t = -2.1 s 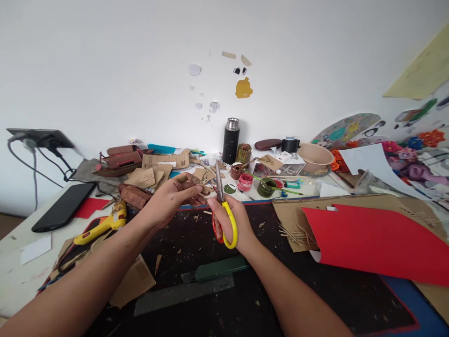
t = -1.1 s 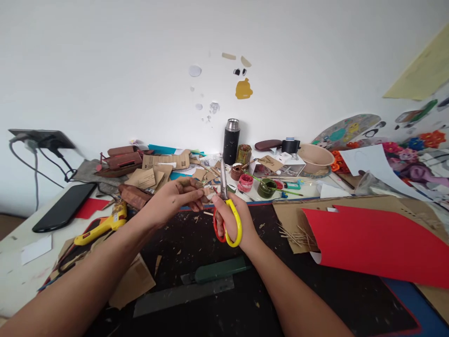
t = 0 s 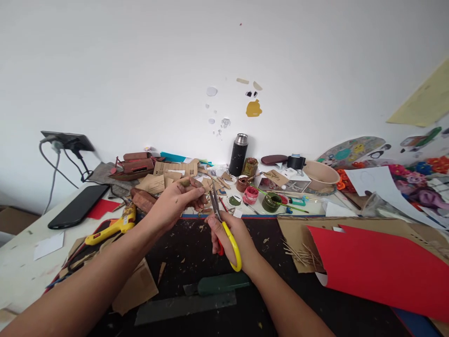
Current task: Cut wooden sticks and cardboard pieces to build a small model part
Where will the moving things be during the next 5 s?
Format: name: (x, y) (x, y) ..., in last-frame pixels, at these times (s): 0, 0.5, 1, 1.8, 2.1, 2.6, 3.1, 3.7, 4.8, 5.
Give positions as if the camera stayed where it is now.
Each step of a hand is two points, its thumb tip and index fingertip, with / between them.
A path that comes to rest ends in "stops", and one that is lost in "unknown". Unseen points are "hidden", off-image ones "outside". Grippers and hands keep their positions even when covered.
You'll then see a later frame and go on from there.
scissors with yellow and red handles: (222, 227) (220, 227) (220, 226) (219, 225) (223, 221) (234, 215) (236, 214) (234, 215) stops
small rounded cardboard piece: (207, 185) (208, 187) (208, 190) (208, 195) (210, 199) (217, 204) (217, 207) stops
left hand: (208, 189)/(201, 193) (214, 195)/(203, 196) (215, 197)/(205, 200) (214, 198)/(206, 200) (214, 194)/(208, 196) (222, 204)/(215, 205) (222, 213)/(217, 203) (218, 208)/(217, 205) (218, 210)/(212, 218) (219, 212)/(213, 219)
right hand: (208, 217)/(205, 223) (205, 218)/(206, 226) (204, 220)/(207, 227) (208, 220)/(214, 233) (209, 215)/(214, 226) (221, 205)/(222, 213) (221, 205)/(224, 210) (220, 205)/(223, 213) (218, 209)/(221, 212) (217, 209)/(219, 213)

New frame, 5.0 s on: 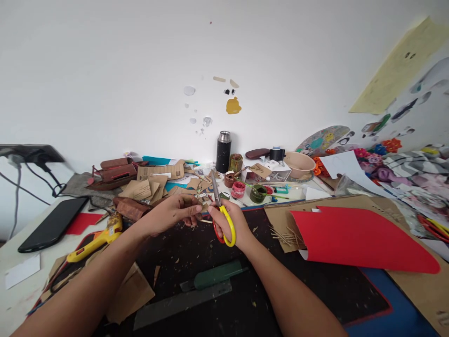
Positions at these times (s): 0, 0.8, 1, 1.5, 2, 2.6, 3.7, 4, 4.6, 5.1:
scissors with yellow and red handles: (221, 211) (213, 215) (213, 217) (210, 222) (209, 221) (209, 222) (210, 223) (210, 224) (215, 215) (222, 209)
small rounded cardboard piece: (205, 206) (194, 184) (193, 185) (193, 189) (192, 192) (193, 194) (195, 200) (195, 201) (196, 202) (207, 205)
left hand: (208, 209)/(203, 217) (193, 187)/(189, 194) (193, 187)/(187, 195) (196, 191)/(189, 199) (200, 193)/(192, 199) (200, 194)/(194, 199) (201, 197)/(197, 202) (201, 197)/(197, 201) (203, 196)/(196, 201) (212, 204)/(205, 208)
right hand: (206, 207)/(209, 210) (205, 213)/(198, 212) (201, 213)/(197, 218) (193, 221)/(196, 225) (193, 221)/(196, 225) (192, 222)/(199, 227) (197, 223)/(206, 232) (199, 223)/(206, 233) (199, 214)/(206, 220) (209, 204)/(210, 209)

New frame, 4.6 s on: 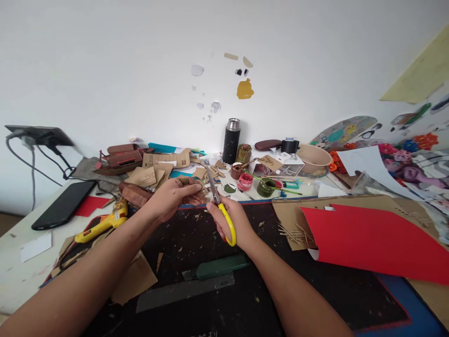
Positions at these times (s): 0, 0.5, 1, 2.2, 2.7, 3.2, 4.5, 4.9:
scissors with yellow and red handles: (220, 207) (228, 201) (228, 200) (229, 200) (229, 199) (229, 199) (227, 201) (226, 202)
small rounded cardboard piece: (201, 192) (213, 196) (210, 198) (211, 199) (212, 199) (212, 196) (212, 196) (210, 199)
left hand: (208, 186)/(201, 191) (218, 195)/(210, 199) (211, 200)/(210, 197) (213, 195)/(211, 202) (215, 203)/(209, 199) (213, 197)/(205, 196) (212, 193)/(203, 204) (212, 203)/(215, 200)
right hand: (203, 205)/(211, 211) (214, 195)/(216, 200) (213, 197)/(217, 200) (214, 196)/(217, 201) (216, 193)/(219, 201) (215, 192)/(219, 201) (212, 197)/(215, 202) (210, 199)/(215, 203)

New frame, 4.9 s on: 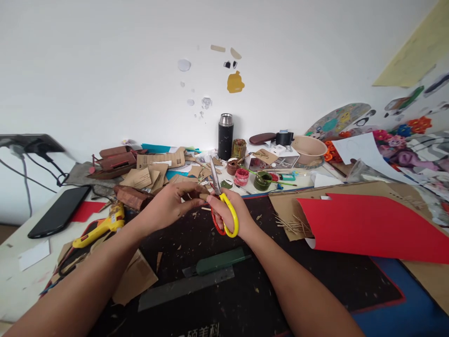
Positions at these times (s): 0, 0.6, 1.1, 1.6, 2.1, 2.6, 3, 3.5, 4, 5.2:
left hand: (206, 200)/(210, 197) (204, 192)/(202, 199) (212, 193)/(203, 200) (213, 202)/(204, 210) (208, 200)/(201, 210) (210, 199)/(201, 210) (206, 195)/(200, 208) (207, 201)/(200, 209) (207, 203)/(204, 204) (203, 202)/(204, 199)

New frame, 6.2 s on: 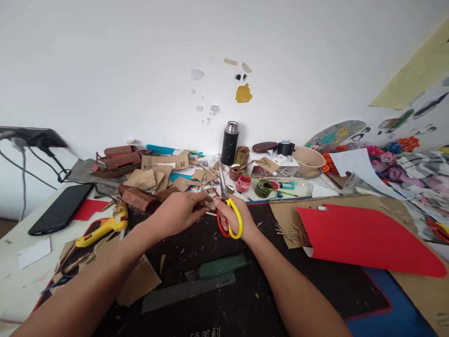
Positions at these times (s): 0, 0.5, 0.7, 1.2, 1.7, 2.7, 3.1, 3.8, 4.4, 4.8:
scissors with yellow and red handles: (227, 203) (232, 200) (227, 205) (208, 220) (197, 222) (182, 247) stops
small rounded cardboard piece: (211, 204) (203, 203) (192, 189) (177, 185) (168, 179) (175, 190) (177, 192) (202, 226) (206, 226) (206, 226)
thin wooden stick: (211, 214) (211, 214) (211, 214) (211, 214) (211, 214) (211, 214) (206, 216) (241, 202) (246, 200) (242, 203)
left hand: (207, 207)/(210, 205) (200, 204)/(199, 203) (191, 190)/(190, 189) (174, 188)/(176, 186) (167, 180)/(168, 184) (174, 187)/(179, 189) (177, 190)/(180, 192) (198, 223)/(197, 227) (200, 198)/(199, 200) (201, 199)/(200, 199)
right hand: (213, 199)/(217, 205) (220, 193)/(222, 203) (215, 196)/(216, 208) (191, 217)/(197, 225) (177, 222)/(187, 228) (203, 224)/(207, 218) (209, 218)/(212, 217) (242, 202)/(244, 205) (246, 200)/(246, 204) (243, 203)/(243, 207)

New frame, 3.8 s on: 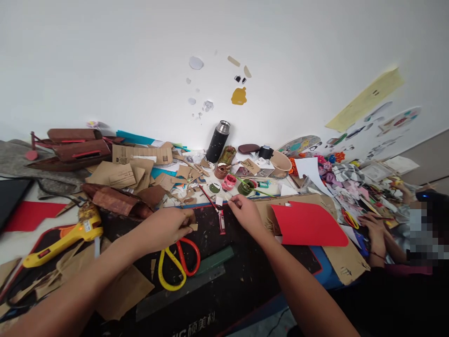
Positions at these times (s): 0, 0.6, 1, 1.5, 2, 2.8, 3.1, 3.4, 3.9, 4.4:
thin wooden stick: (228, 201) (232, 200) (228, 202) (224, 199) (209, 193) (214, 197) stops
short wooden stick: hidden hidden (192, 190) (199, 189) (207, 193) (212, 198) stops
left hand: (191, 225)/(189, 228) (190, 199)/(187, 200) (189, 199)/(186, 198) (200, 190)/(197, 193) (210, 193)/(209, 195) (212, 200)/(212, 199) (211, 200)/(208, 199) stops
right hand: (230, 202)/(230, 204) (234, 200)/(232, 202) (231, 203)/(229, 206) (228, 199)/(225, 202) (213, 194)/(208, 199) (218, 198)/(217, 203) stops

